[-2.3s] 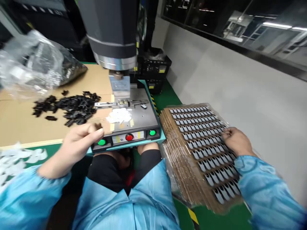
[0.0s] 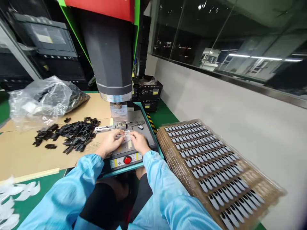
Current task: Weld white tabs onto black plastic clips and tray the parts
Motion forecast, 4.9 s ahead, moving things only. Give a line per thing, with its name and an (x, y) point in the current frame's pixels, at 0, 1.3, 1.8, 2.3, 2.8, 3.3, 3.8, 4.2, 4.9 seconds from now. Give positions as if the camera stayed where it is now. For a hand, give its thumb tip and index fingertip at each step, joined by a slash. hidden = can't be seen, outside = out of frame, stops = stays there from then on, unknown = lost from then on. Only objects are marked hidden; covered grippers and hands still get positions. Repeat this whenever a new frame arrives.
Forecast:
black plastic clip: hidden hidden hidden hidden (130, 130) (140, 133) (122, 123) (128, 125) (124, 123)
black plastic clip: hidden hidden hidden hidden hidden (94, 143) (95, 142) (96, 141) (120, 123)
left hand: (124, 136)/(123, 137) (118, 130)/(120, 126) (92, 141)/(89, 138) (83, 142)/(85, 142) (94, 145)/(98, 145) (99, 142)/(99, 139) (101, 142)/(99, 143) (98, 143)/(99, 142) (119, 127)/(120, 123)
right hand: (130, 136)/(128, 135) (125, 128)/(122, 122) (115, 132)/(112, 126) (92, 140)/(91, 136) (132, 132)/(131, 129) (142, 135)/(139, 132) (125, 124)/(124, 121) (130, 127)/(128, 122) (139, 131)/(137, 130)

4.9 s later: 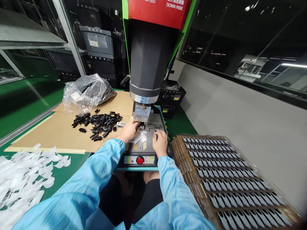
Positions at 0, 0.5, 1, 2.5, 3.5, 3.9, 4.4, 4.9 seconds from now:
black plastic clip: (143, 125) (143, 125) (143, 125) (143, 125) (145, 145) (146, 164) (146, 166) (149, 165)
black plastic clip: (140, 125) (139, 125) (139, 125) (139, 125) (138, 143) (141, 163) stops
white plastic tab: hidden hidden hidden hidden (144, 146) (145, 165) (146, 167) (149, 170)
left hand: (138, 128)/(139, 124) (127, 143)/(126, 134) (112, 159)/(117, 144) (130, 132)/(128, 125) (139, 147)/(138, 143) (142, 169)/(141, 162) (142, 171)/(142, 165) (140, 166)/(142, 162)
right hand: (156, 136)/(154, 135) (155, 140)/(153, 141) (153, 147)/(153, 147) (152, 142)/(152, 140) (144, 149)/(145, 142) (146, 169)/(147, 161) (146, 171)/(148, 162) (151, 168)/(151, 161)

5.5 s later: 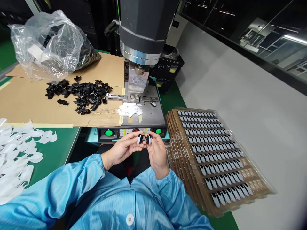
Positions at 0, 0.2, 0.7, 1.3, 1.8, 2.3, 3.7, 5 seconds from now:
black plastic clip: (141, 138) (141, 139) (141, 139) (141, 139) (142, 141) (145, 159) hidden hidden
white plastic tab: (139, 140) (139, 141) (139, 141) (139, 141) (140, 142) (146, 157) hidden hidden
left hand: (138, 138)/(143, 133) (138, 138)/(143, 133) (138, 139)/(144, 134) (138, 139)/(143, 134) (139, 141)/(142, 136) (143, 159)/(140, 155) (137, 149)/(137, 151) (122, 117)/(120, 115)
right hand: (153, 138)/(150, 133) (152, 138)/(149, 133) (149, 139)/(148, 133) (149, 139)/(151, 136) (148, 141)/(151, 138) (140, 162)/(145, 153) (252, 182)/(256, 177) (142, 113)/(140, 111)

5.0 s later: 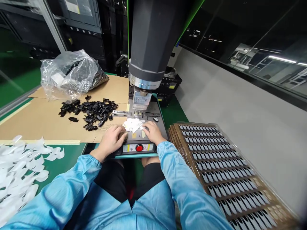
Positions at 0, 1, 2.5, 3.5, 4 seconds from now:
black plastic clip: hidden hidden hidden (98, 123) (107, 124)
left hand: (126, 134)/(124, 132) (143, 129)/(143, 128) (135, 117)/(136, 117) (92, 127)/(96, 124) (99, 127)/(98, 126)
right hand: (144, 129)/(143, 127) (145, 130)/(146, 129) (142, 118)/(140, 111) (105, 121)/(101, 120) (113, 125)/(110, 124)

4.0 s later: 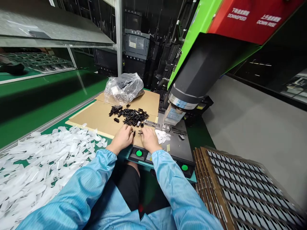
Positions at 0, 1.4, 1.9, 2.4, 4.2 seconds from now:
black plastic clip: (134, 134) (166, 129) (166, 126) hidden (165, 126)
black plastic clip: (140, 132) (170, 130) (170, 128) hidden (169, 127)
left hand: (133, 133)/(132, 132) (165, 132)/(165, 125) (138, 154)/(146, 141) (138, 154)/(146, 141) (167, 128)/(166, 127)
right hand: (144, 134)/(142, 132) (172, 135)/(172, 127) (183, 154)/(183, 150) (183, 155)/(183, 151) (168, 128)/(169, 128)

